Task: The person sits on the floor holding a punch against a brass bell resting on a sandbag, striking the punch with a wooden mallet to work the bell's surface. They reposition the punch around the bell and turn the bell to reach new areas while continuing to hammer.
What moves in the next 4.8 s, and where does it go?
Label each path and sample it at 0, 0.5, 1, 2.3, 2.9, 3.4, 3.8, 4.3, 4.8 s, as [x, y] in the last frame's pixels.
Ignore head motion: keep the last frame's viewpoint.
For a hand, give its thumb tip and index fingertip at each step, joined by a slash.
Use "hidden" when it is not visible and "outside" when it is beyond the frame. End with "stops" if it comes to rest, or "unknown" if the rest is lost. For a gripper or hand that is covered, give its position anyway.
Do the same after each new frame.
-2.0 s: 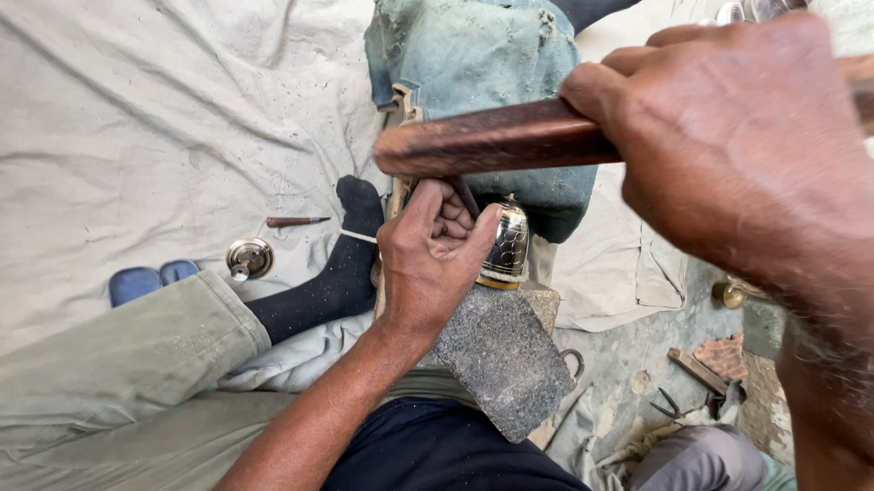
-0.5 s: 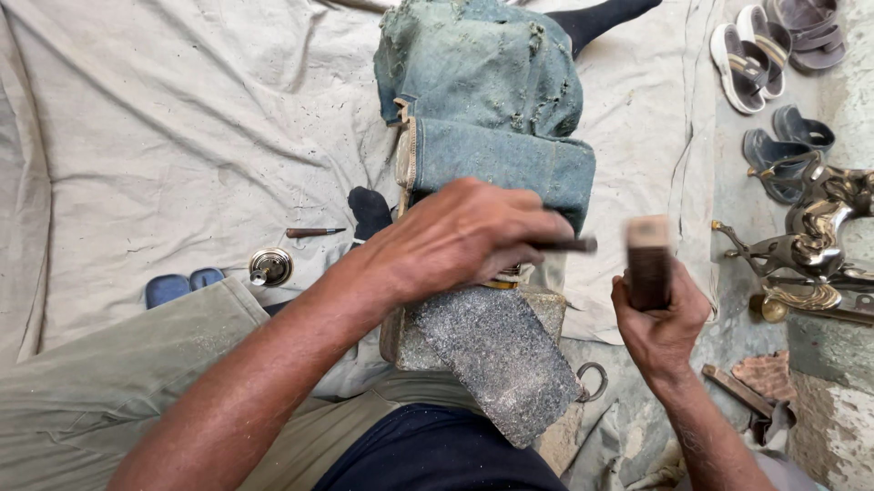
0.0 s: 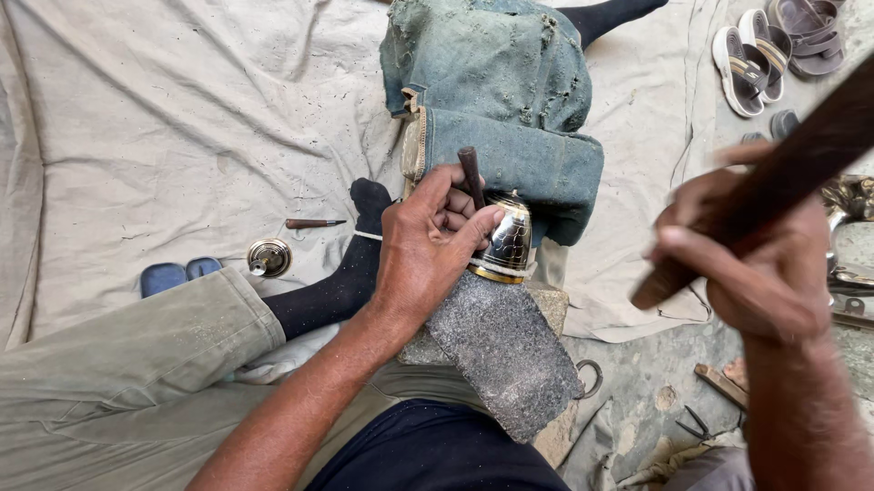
dark wooden mallet stick: [778, 177] [587, 72] [530, 100] [688, 202] [687, 272] [686, 275] [744, 256] [667, 207] [664, 286]
dark metal punch: [474, 184] [466, 197] [453, 207] [548, 216] [571, 246] [569, 248] [532, 209] [560, 223] [579, 246]
left hand: [497, 213]/[485, 188] [495, 214]/[475, 209] [491, 220]/[462, 227] [543, 244]/[549, 199] [545, 267]/[574, 232] [541, 270]/[569, 237] [537, 242]/[538, 204] [552, 252]/[561, 211] [552, 260]/[590, 233]
right hand: [681, 228]/[708, 171] [655, 127]/[612, 59] [572, 145]/[561, 55] [663, 259]/[697, 202] [624, 319]/[648, 286] [627, 305]/[634, 306] [675, 271]/[694, 243] [659, 254]/[672, 243] [593, 310]/[608, 302]

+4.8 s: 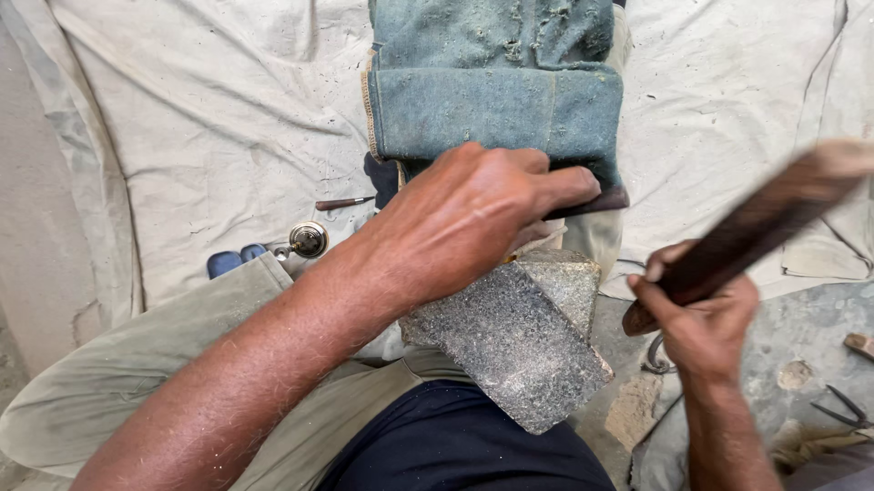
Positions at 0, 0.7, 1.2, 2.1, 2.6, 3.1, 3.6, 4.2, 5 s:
dark wooden mallet stick: [737, 243] [764, 205] [687, 141] [762, 239] [715, 242] [726, 284] [717, 377] [700, 370] [681, 344]
dark metal punch: [576, 206] [560, 195] [496, 179] [568, 190] [547, 202] [566, 237] [356, 134] [460, 201] [402, 188]
engraved brass bell: [496, 220] [496, 220] [496, 220] [496, 220] [496, 220] [496, 220] [496, 220] [496, 208] [478, 209]
left hand: [543, 226]/[590, 187] [537, 225]/[562, 175] [517, 207]/[483, 188] [565, 223]/[575, 171] [533, 239]/[561, 179] [533, 211]/[576, 210] [390, 156]/[381, 136] [517, 235]/[475, 185] [456, 194]/[435, 155]
right hand: [638, 277]/[654, 267] [672, 240]/[686, 211] [722, 192]/[731, 142] [669, 251]/[690, 245] [642, 290]/[662, 265] [658, 292]/[682, 291] [653, 334]/[683, 328] [651, 332]/[675, 324] [632, 312]/[652, 302]

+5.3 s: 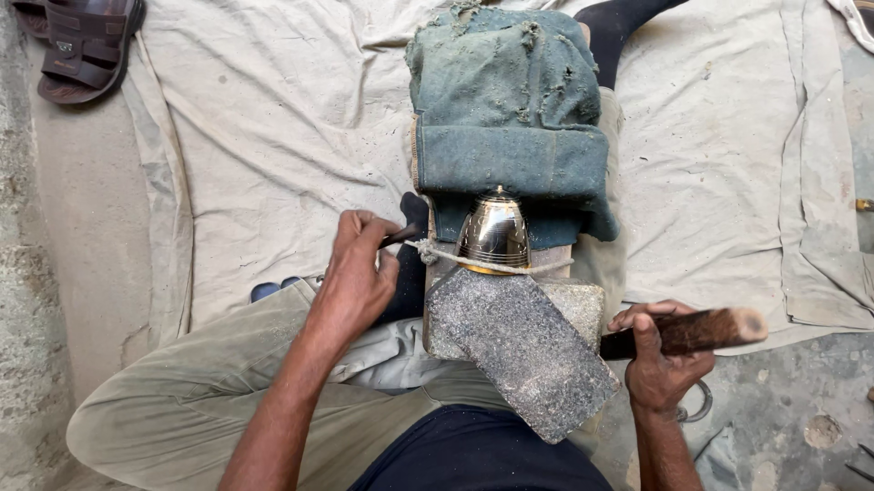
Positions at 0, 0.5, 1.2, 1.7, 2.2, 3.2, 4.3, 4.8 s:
dark wooden mallet stick: [679, 334] [713, 327] [742, 254] [754, 191] [666, 119] [517, 87] [616, 57] [619, 78]
dark metal punch: [393, 237] [497, 196] [545, 219] [528, 209] [492, 192] [469, 205] [481, 181] [469, 179]
left hand: [390, 248]/[398, 226] [502, 228]/[501, 186] [524, 242]/[558, 197] [517, 240]/[531, 191] [500, 223]/[496, 173] [491, 222]/[472, 206] [496, 215]/[484, 175] [497, 204]/[478, 178]
right hand: [641, 308]/[650, 304] [623, 301]/[627, 309] [686, 273]/[706, 260] [684, 235]/[690, 206] [674, 184]/[677, 141] [602, 125]/[562, 94] [640, 101]/[646, 56] [636, 141]/[628, 73]

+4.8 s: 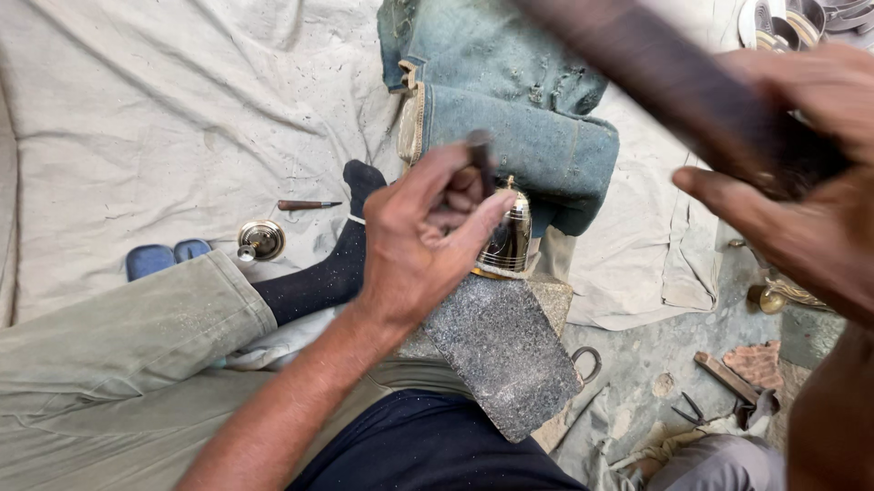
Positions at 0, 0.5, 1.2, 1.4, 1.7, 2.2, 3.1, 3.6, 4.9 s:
dark wooden mallet stick: [690, 95] [652, 299] [663, 342] [665, 341] [638, 301] [743, 265] [671, 300] [637, 315] [635, 307]
dark metal punch: [485, 169] [589, 222] [595, 271] [593, 280] [581, 241] [562, 203] [584, 228] [583, 269] [590, 233]
left hand: [514, 205]/[496, 170] [554, 230]/[599, 204] [596, 258]/[617, 265] [591, 261]/[597, 270] [559, 231]/[609, 226] [541, 232]/[572, 177] [548, 226]/[601, 208] [567, 255]/[582, 260] [569, 224]/[610, 218]
right hand: [683, 167]/[706, 94] [589, 315]/[605, 312] [591, 317]/[611, 316] [593, 315]/[614, 311] [605, 320]/[621, 313] [714, 254]/[700, 248] [614, 329]/[639, 310] [596, 313]/[627, 313] [579, 324]/[601, 321]

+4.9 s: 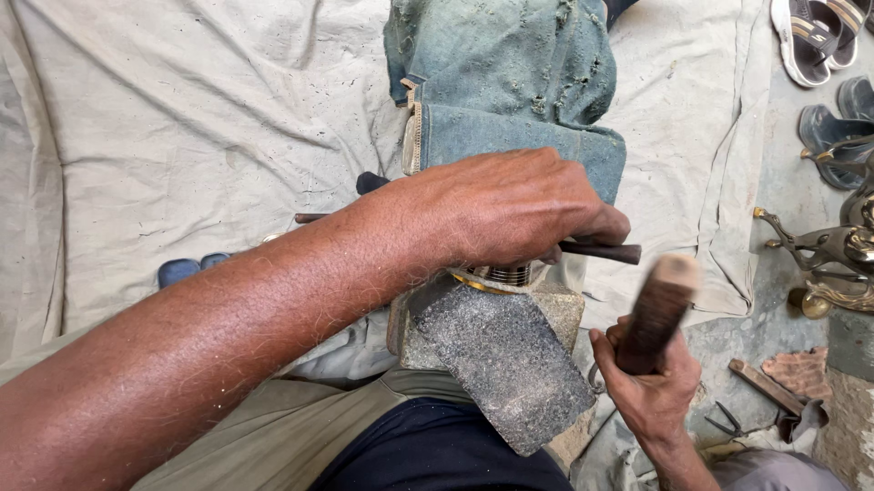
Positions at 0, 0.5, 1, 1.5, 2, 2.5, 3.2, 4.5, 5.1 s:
dark wooden mallet stick: [653, 321] [676, 356] [751, 336] [736, 226] [691, 108] [835, 131] [754, 54] [580, 286] [593, 269]
dark metal punch: [594, 250] [592, 283] [579, 237] [560, 202] [523, 178] [507, 171] [500, 168] [406, 258] [466, 224]
left hand: [572, 240]/[615, 234] [599, 284]/[590, 278] [555, 241]/[601, 226] [546, 233]/[571, 178] [524, 222]/[522, 166] [516, 213]/[506, 158] [515, 206]/[504, 155] [431, 281]/[418, 252] [482, 254]/[475, 218]
right hand: [594, 337]/[617, 334] [617, 330]/[643, 333] [647, 329]/[679, 313] [687, 278]/[728, 214] [685, 185]/[685, 125] [730, 153]/[745, 139] [689, 124]/[689, 82] [549, 285]/[556, 259] [561, 278]/[566, 253]

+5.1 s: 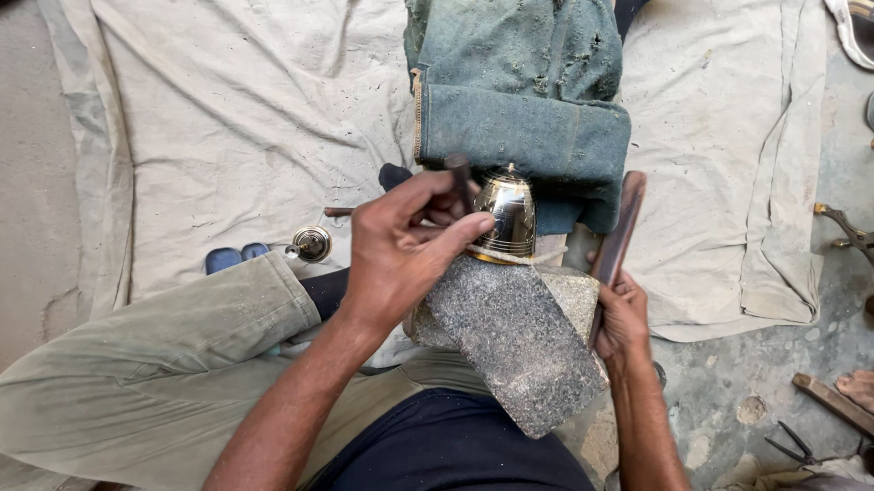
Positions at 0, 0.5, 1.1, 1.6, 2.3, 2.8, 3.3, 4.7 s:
dark wooden mallet stick: [613, 252] [772, 108] [659, 133] [697, 253] [675, 326] [727, 287] [773, 181] [667, 289]
dark metal punch: [464, 191] [510, 157] [520, 156] [588, 217] [597, 266] [574, 216] [502, 184] [595, 245]
left hand: [481, 220]/[474, 185] [518, 200]/[515, 134] [525, 201]/[527, 133] [574, 228]/[613, 191] [592, 242]/[613, 251] [547, 228]/[589, 197] [523, 216]/[500, 185] [578, 222]/[601, 224]
right hand: [578, 262]/[585, 238] [691, 174]/[722, 154] [689, 198]/[697, 129] [616, 288]/[644, 267] [613, 315]/[630, 322] [638, 307]/[652, 303] [673, 245]/[691, 211] [625, 299]/[643, 292]

